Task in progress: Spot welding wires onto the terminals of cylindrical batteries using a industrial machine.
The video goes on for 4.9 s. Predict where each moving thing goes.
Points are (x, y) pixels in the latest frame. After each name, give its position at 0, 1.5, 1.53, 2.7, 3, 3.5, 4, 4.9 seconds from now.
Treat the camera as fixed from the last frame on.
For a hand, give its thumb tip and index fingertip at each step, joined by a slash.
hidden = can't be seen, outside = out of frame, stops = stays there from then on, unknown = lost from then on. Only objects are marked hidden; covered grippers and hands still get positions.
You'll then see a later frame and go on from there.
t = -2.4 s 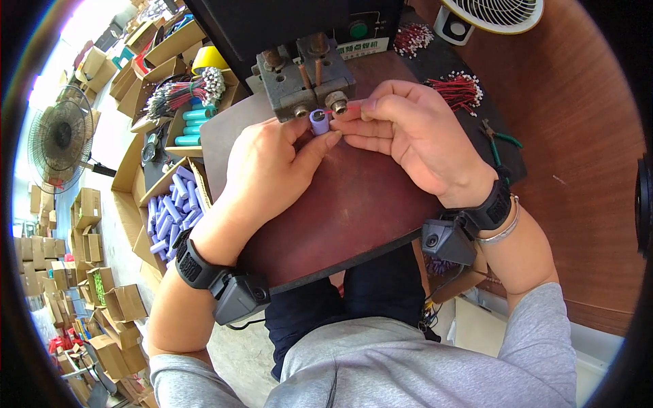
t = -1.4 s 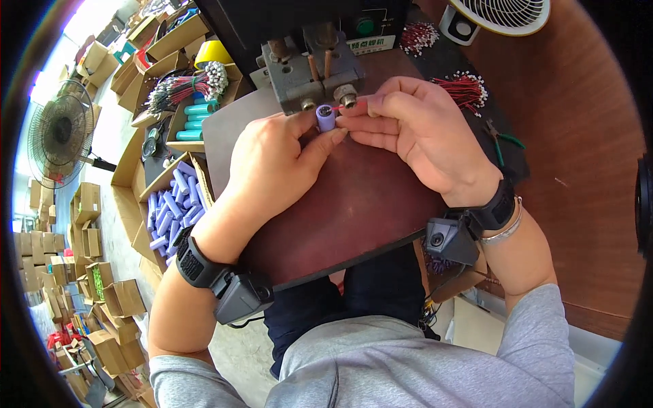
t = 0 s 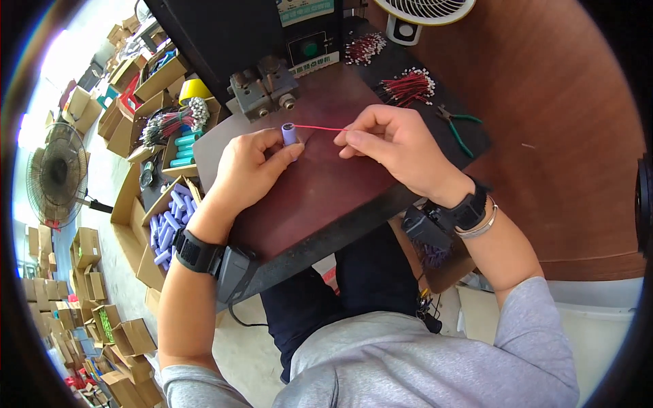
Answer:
red and black wire lead: hidden hidden hidden (382, 110) (360, 227) hidden hidden (363, 163)
left hand: (298, 150)/(285, 151) (288, 155)/(283, 148) (288, 156)/(282, 148) (297, 165)/(306, 163) (303, 202)/(307, 196) (169, 222)/(165, 212) (176, 237)/(170, 231) (290, 161)/(283, 138)
right hand: (349, 138)/(348, 140) (430, 102)/(430, 98) (429, 102)/(429, 98) (418, 124)/(418, 120) (376, 245)/(366, 162) (380, 209)/(377, 203) (409, 191)/(406, 184) (322, 133)/(320, 132)

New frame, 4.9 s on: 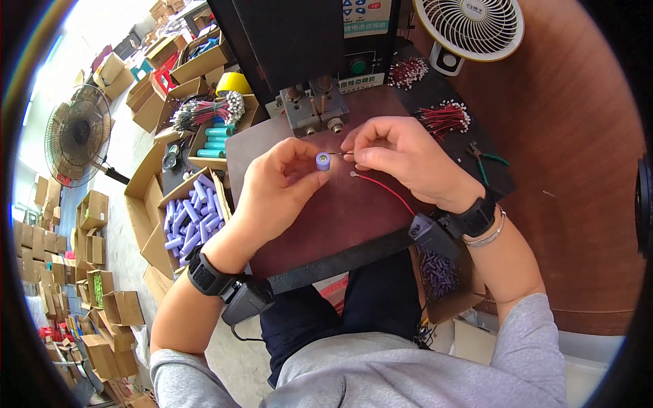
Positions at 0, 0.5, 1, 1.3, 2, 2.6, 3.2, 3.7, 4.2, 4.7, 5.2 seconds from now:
red and black wire lead: (393, 192) (389, 184) (387, 179) (390, 182) (387, 179) (389, 179) (387, 181) (388, 179) (386, 179) (386, 175) (348, 185)
purple cylindrical battery: (322, 162) (325, 148) (326, 144) (324, 143) (326, 144) (327, 144) (324, 142) (326, 142) (325, 145) (321, 145) (297, 200)
left hand: (323, 176)/(319, 153) (324, 157)/(321, 139) (326, 158)/(317, 145) (325, 156)/(315, 145) (325, 157)/(320, 144) (326, 158)/(320, 144) (322, 155)/(314, 144) (323, 155)/(316, 143) (324, 155)/(316, 146) (323, 158)/(313, 147) (302, 186)/(305, 163)
right hand: (359, 155)/(357, 154) (346, 142)/(343, 140) (349, 139)/(349, 139) (348, 139)/(347, 137) (350, 138)/(351, 138) (351, 138)/(353, 136) (349, 139)/(349, 139) (349, 137)/(349, 138) (348, 137)/(348, 138) (365, 130)/(366, 125) (372, 226)/(370, 197)

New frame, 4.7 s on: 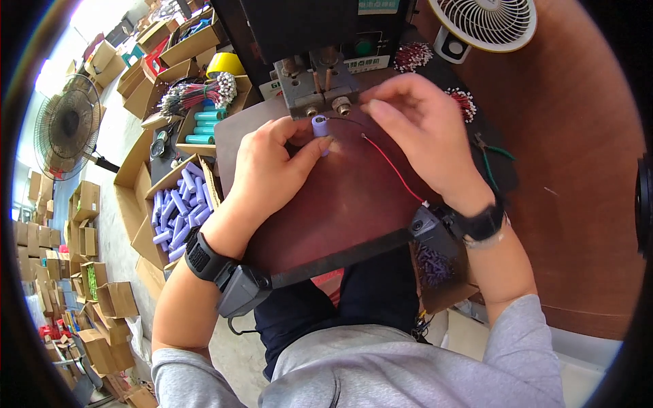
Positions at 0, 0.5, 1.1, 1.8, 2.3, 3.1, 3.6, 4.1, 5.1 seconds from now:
red and black wire lead: (393, 166) (354, 177) (375, 125) (349, 125) (346, 129) (347, 130) (346, 134) (347, 130) (402, 163)
purple cylindrical battery: (321, 131) (295, 194) (329, 140) (326, 129) (326, 128) (328, 129) (327, 129) (326, 120) (386, 163)
left hand: (324, 145)/(313, 133) (301, 178)/(305, 150) (339, 151)/(318, 139) (331, 142)/(321, 135) (330, 143)/(321, 134) (333, 143)/(325, 139) (333, 143)/(325, 137) (334, 140)/(326, 137) (336, 157)/(333, 142)
right hand: (375, 116)/(375, 110) (377, 221)/(376, 190) (388, 133)/(381, 123) (353, 116)/(348, 123) (348, 118)/(346, 126) (352, 119)/(348, 125) (350, 118)/(344, 124) (350, 118)/(343, 120) (425, 170)/(420, 169)

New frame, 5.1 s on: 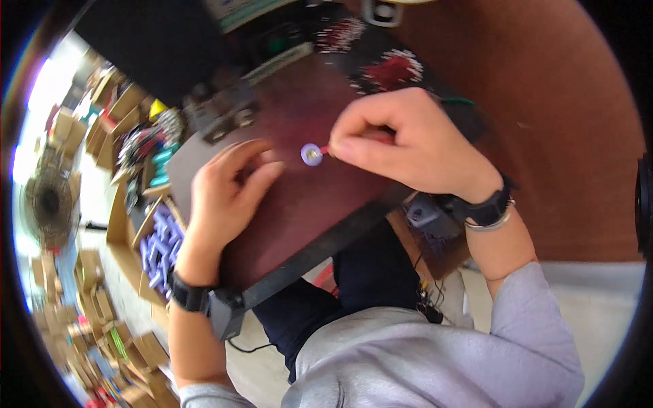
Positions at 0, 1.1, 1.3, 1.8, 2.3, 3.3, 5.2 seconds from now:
red and black wire lead: hidden hidden (434, 94) (349, 159) (284, 232) (288, 154) (264, 130)
purple cylindrical battery: hidden hidden hidden hidden hidden (259, 168) (261, 137)
left hand: (272, 162)/(268, 148) (261, 168)/(259, 155) (266, 168)/(262, 157) (268, 192)/(278, 188) (258, 240)/(253, 233) (258, 167)/(245, 152) (263, 153)/(255, 137)
right hand: (354, 149)/(351, 150) (416, 106)/(419, 103) (452, 101)/(453, 99) (380, 161)/(376, 148) (312, 218)/(300, 218) (298, 151)/(300, 143) (267, 129)/(273, 126)

